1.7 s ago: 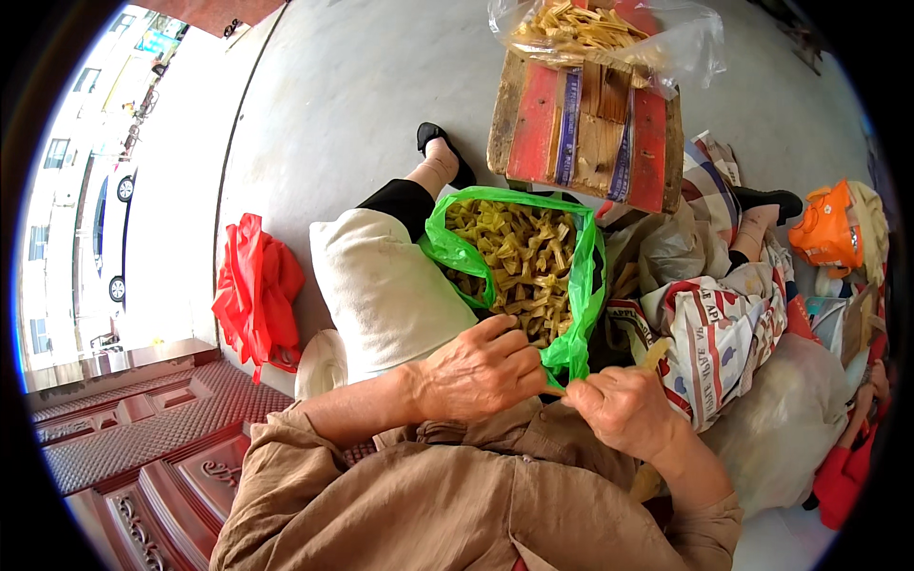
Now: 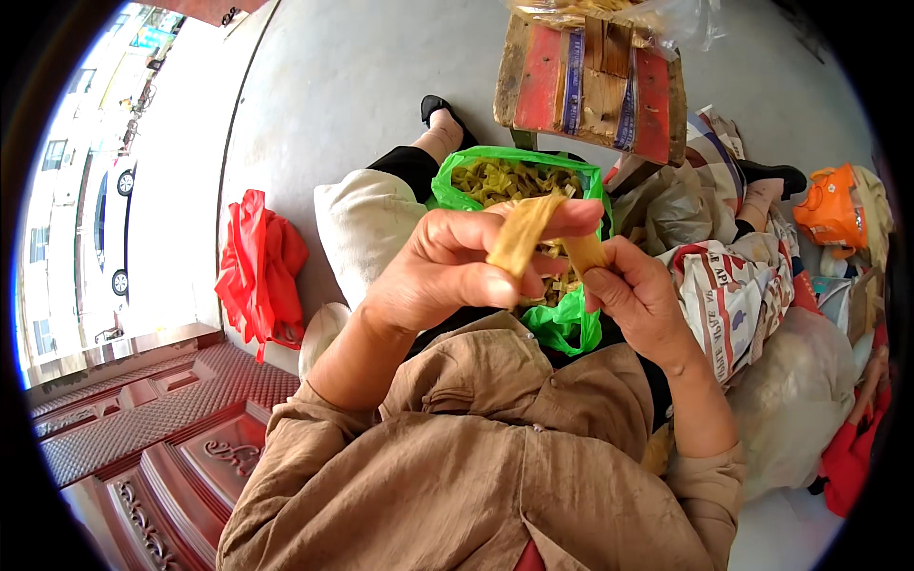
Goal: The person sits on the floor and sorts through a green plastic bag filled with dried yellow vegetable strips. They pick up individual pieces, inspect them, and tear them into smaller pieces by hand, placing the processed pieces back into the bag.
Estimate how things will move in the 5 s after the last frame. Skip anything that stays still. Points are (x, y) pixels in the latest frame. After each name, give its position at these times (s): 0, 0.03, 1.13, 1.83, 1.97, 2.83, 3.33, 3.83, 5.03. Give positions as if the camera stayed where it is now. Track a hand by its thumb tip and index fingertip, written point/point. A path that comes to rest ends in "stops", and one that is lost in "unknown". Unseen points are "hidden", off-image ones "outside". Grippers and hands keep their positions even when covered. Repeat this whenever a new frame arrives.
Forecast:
knotted yellow strip: (540, 214) (543, 222) (593, 288) (580, 297) (578, 304) (566, 365) (648, 240) (635, 262) (540, 297)
left hand: (512, 281)/(535, 281) (537, 301)/(550, 288) (555, 319)/(579, 312) (572, 317)/(558, 302) (575, 326)/(561, 326) (529, 359)/(529, 350) (574, 291)/(582, 269) (572, 317)/(587, 314) (515, 335)/(522, 334)
right hand: (584, 274)/(582, 273) (585, 273)/(581, 276) (591, 293)/(590, 271) (594, 281)/(574, 258) (588, 282)/(573, 267) (582, 370)/(596, 373) (638, 266)/(628, 254) (634, 265)/(623, 249) (570, 316)/(571, 297)

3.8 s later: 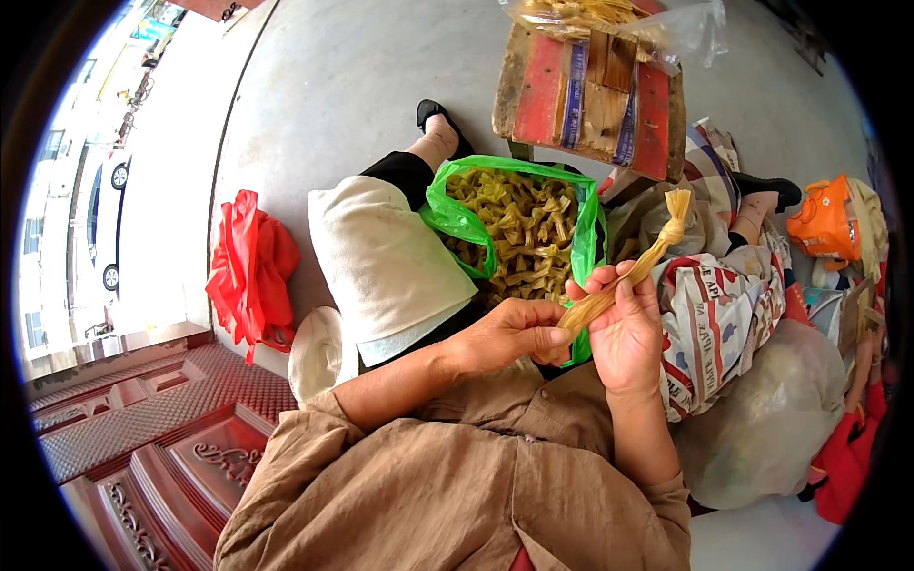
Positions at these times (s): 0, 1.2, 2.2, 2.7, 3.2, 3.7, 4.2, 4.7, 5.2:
knotted yellow strip: (628, 277) (534, 312) (574, 305) (565, 310) (566, 321) (565, 347) (557, 350) (574, 300) (569, 305)
left hand: (565, 331)/(580, 327) (510, 350)/(517, 349) (537, 302)/(554, 286) (557, 330)/(553, 311) (529, 290)/(530, 305) (536, 352)/(542, 338) (530, 358)/(529, 342) (528, 268)/(534, 288) (552, 324)/(565, 279)
right hand: (627, 280)/(617, 265) (563, 329)/(564, 311) (581, 315)/(582, 296) (573, 305)/(564, 276) (593, 327)/(600, 309) (576, 350)/(581, 349) (567, 368)/(585, 368) (589, 343)/(592, 273) (572, 323)/(582, 301)

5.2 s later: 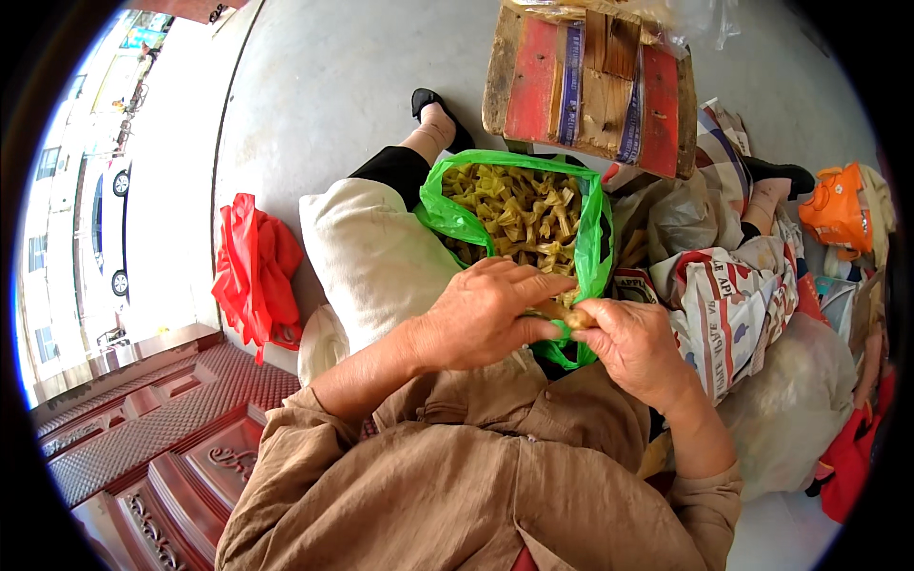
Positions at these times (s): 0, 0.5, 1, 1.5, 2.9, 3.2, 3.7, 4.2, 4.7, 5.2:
knotted yellow strip: (570, 314) (555, 405) (549, 306) (567, 303) (662, 118) (585, 249) hidden hidden hidden hidden
long yellow strip: hidden hidden hidden hidden hidden hidden hidden hidden (630, 247) (744, 354)
left hand: (552, 334)/(566, 286) (536, 417)/(540, 395) (509, 282)/(533, 290) (544, 314)/(545, 284) (514, 91)/(511, 87) (511, 234)/(517, 234) (487, 251)/(489, 243) (500, 281)/(505, 274) (516, 285)/(518, 276) (587, 300)/(595, 290)
right hand: (573, 332)/(584, 310) (553, 417)/(567, 413) (605, 335)/(610, 364) (587, 326)/(589, 291) (664, 134)/(677, 124) (599, 257)/(598, 256) (623, 302)/(623, 298) (653, 271)/(652, 259) (614, 261)/(614, 266) (827, 365)/(775, 389)

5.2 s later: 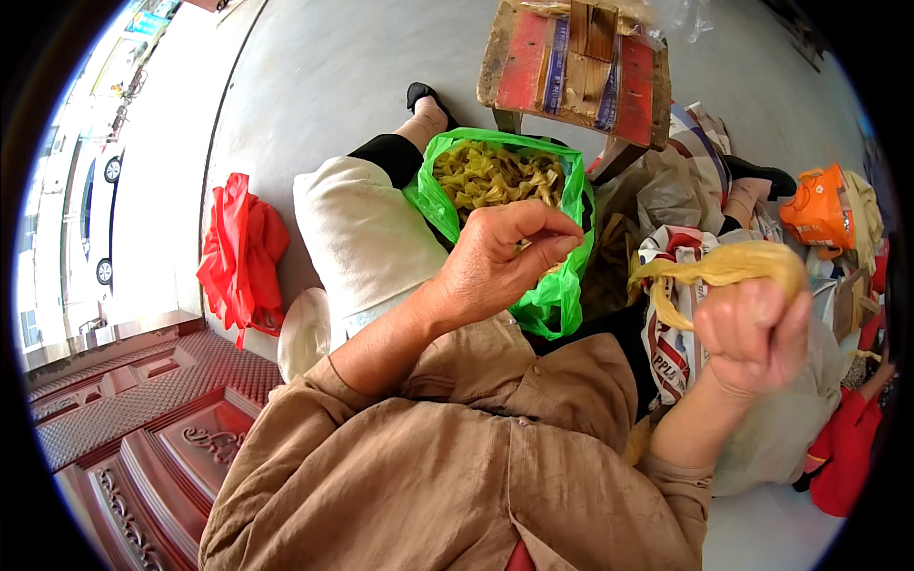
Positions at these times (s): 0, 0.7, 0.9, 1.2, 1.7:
long yellow strip: (721, 264) (611, 280) (618, 291) (643, 247) (572, 255)
left hand: (569, 249)/(577, 243) (395, 319)/(399, 306) (478, 316)/(483, 313) (572, 246)/(577, 261) (468, 295)/(484, 316)
right hand: (806, 271)/(758, 289) (760, 215)/(748, 208) (689, 221)/(697, 227) (563, 287)/(573, 219) (587, 237)/(587, 201)

